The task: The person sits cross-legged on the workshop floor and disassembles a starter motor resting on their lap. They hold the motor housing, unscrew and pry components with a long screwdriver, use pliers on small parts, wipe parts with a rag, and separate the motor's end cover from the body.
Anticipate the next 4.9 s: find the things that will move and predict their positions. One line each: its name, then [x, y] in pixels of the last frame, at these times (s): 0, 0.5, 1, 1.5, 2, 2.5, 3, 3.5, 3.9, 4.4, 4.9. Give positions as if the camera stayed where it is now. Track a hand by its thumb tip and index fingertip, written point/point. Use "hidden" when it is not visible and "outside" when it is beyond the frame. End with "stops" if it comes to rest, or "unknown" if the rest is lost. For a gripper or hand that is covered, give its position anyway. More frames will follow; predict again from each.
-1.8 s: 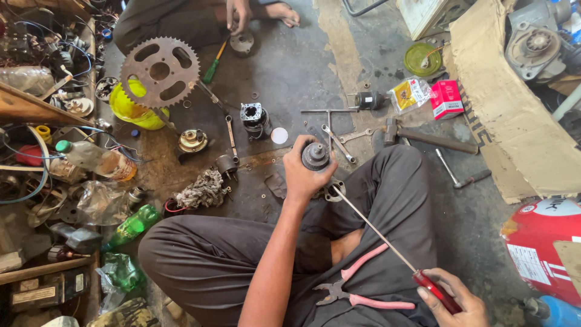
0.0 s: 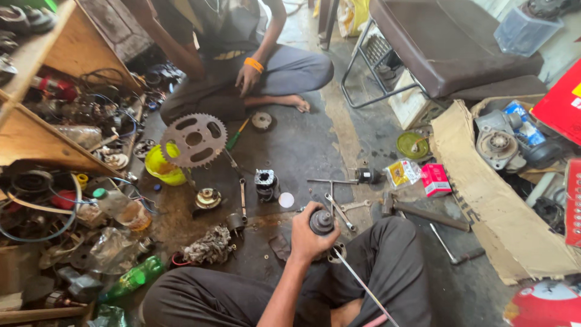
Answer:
long red-handled screwdriver: hidden hidden hidden [387, 318] [388, 318] [388, 317] outside outside outside outside outside
left hand: [337, 221]/[325, 212] [338, 225]/[326, 214] [339, 226]/[327, 213] [334, 223]/[323, 215] [333, 226]/[323, 217] [332, 227]/[323, 219] [334, 228]/[323, 216] [339, 235]/[319, 218] [336, 231]/[319, 218] stops

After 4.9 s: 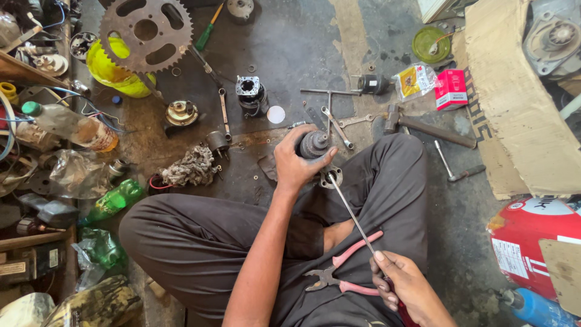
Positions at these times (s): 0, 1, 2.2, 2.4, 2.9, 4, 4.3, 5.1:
long red-handled screwdriver: [367, 242] [367, 248] [380, 246] [393, 247] [407, 247] [417, 207] [381, 213] [376, 224]
right hand: [380, 254]/[378, 273] [377, 259]/[372, 277] [390, 258]/[391, 278] [399, 253]/[402, 273] [404, 243]/[394, 237] [414, 206]/[383, 191] [415, 249]/[394, 213] [401, 263]/[386, 224]

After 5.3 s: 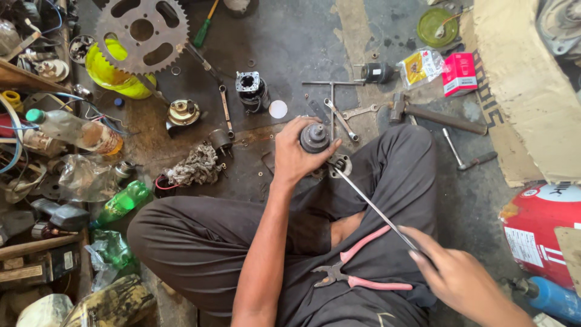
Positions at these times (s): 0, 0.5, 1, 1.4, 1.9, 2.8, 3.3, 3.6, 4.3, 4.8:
long red-handled screwdriver: [392, 226] [360, 268] stops
starter armature with pinion shaft: [314, 138] [291, 145] [261, 163] [221, 170] [203, 177] [222, 146] [240, 185] [246, 179] [238, 188] [238, 188]
grey metal starter end cover: [338, 165] [336, 172] [320, 191] [354, 214] [405, 203] [347, 86] [286, 73] [289, 78] [295, 87] [300, 90]
left hand: [337, 141]/[318, 125] [318, 139]/[312, 133] [294, 145]/[312, 147] [245, 138]/[259, 141] [216, 142]/[232, 146] [247, 165]/[232, 149] [250, 198]/[252, 191] [254, 188]/[256, 177] [260, 151]/[260, 154] [259, 154]/[262, 153]
right hand: [415, 260]/[404, 227] [365, 224]/[382, 179] [318, 208]/[331, 164] [346, 233]/[372, 183] [402, 231]/[415, 178] [337, 110]/[359, 84] [279, 89]/[292, 60] [284, 96]/[293, 63] [287, 104]/[296, 69] [297, 109]/[315, 69]

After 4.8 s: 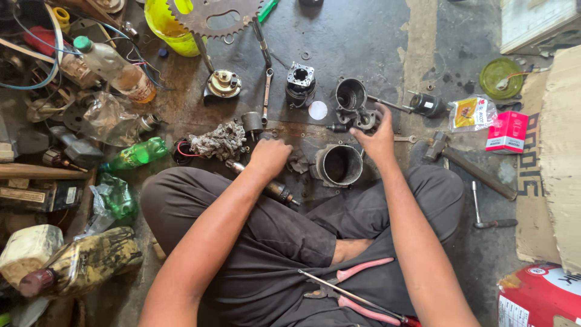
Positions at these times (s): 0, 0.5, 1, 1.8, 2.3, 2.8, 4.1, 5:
small dark fork lever: hidden [324, 159] [354, 182] [351, 179] [348, 177] [303, 155] [273, 129] [273, 129]
dirty grey rag: [218, 142] [218, 142] [218, 142] [218, 142] [218, 142] [218, 142] [329, 197] [325, 222]
left hand: [287, 150]/[290, 149] [319, 167]/[320, 153] [346, 194]/[352, 180] [344, 188]/[350, 179] [342, 188]/[348, 179] [311, 161]/[302, 150] [317, 204]/[318, 183] [311, 196]/[330, 203]
right hand: [342, 119]/[375, 85] [394, 169]/[402, 153] [361, 203]/[364, 190] [356, 200]/[393, 180] [351, 205]/[385, 188] [373, 196]/[379, 190] [348, 228]/[353, 193] [327, 246]/[333, 237]

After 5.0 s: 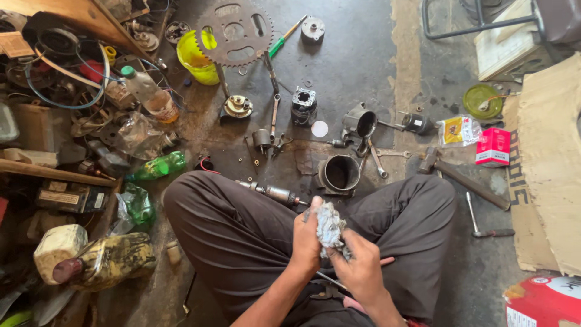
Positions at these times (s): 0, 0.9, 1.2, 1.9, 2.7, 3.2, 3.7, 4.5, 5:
pink-handled pliers: [345, 295] [345, 295] [345, 295] [344, 291] [357, 288] [403, 182] [394, 180] [415, 242] [382, 284]
dirty grey rag: [329, 227] [329, 219] [409, 167] [393, 143] stops
black motor body with brush holder: [304, 105] [304, 105] [304, 105] [304, 105] [308, 131] [313, 133] [306, 129] [310, 195] [334, 253]
left hand: [315, 203]/[333, 211] [314, 209]/[338, 194] [305, 153]/[309, 141] [303, 127]/[313, 121] [328, 150]/[337, 145] [343, 149]/[344, 143] [340, 139]/[338, 134] [337, 241]/[340, 235] [351, 281]/[362, 281]
right hand: [330, 246]/[336, 236] [342, 212]/[351, 195] [403, 172]/[421, 159] [367, 301]/[355, 281] [387, 296]/[385, 277] [415, 211]/[404, 207] [392, 203]/[397, 186] [425, 301]/[408, 258] outside/[392, 290]

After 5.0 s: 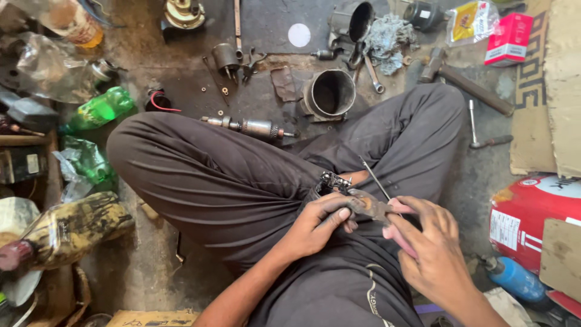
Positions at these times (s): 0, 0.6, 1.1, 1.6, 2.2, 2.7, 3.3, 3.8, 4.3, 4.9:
pink-handled pliers: [383, 214] [374, 218] [367, 208] [362, 209] [371, 220] [363, 209] [368, 220] [364, 209] [369, 222] [366, 211]
left hand: [347, 211]/[358, 209] [347, 220]/[354, 211] [344, 213]/[354, 208] [339, 218]/[346, 215] [347, 220]/[351, 216] [337, 218]/[344, 215] [347, 221]/[351, 217] [338, 219]/[346, 217] [347, 221]/[351, 217] [342, 217]/[352, 212]
right hand: [406, 250]/[391, 215] [394, 252]/[379, 217] [389, 222]/[375, 205] [386, 223]/[371, 204] [388, 241]/[378, 216] [384, 223]/[371, 205] [384, 242]/[377, 219] [386, 221]/[374, 207] [385, 244]/[377, 219] [387, 236]/[377, 215]

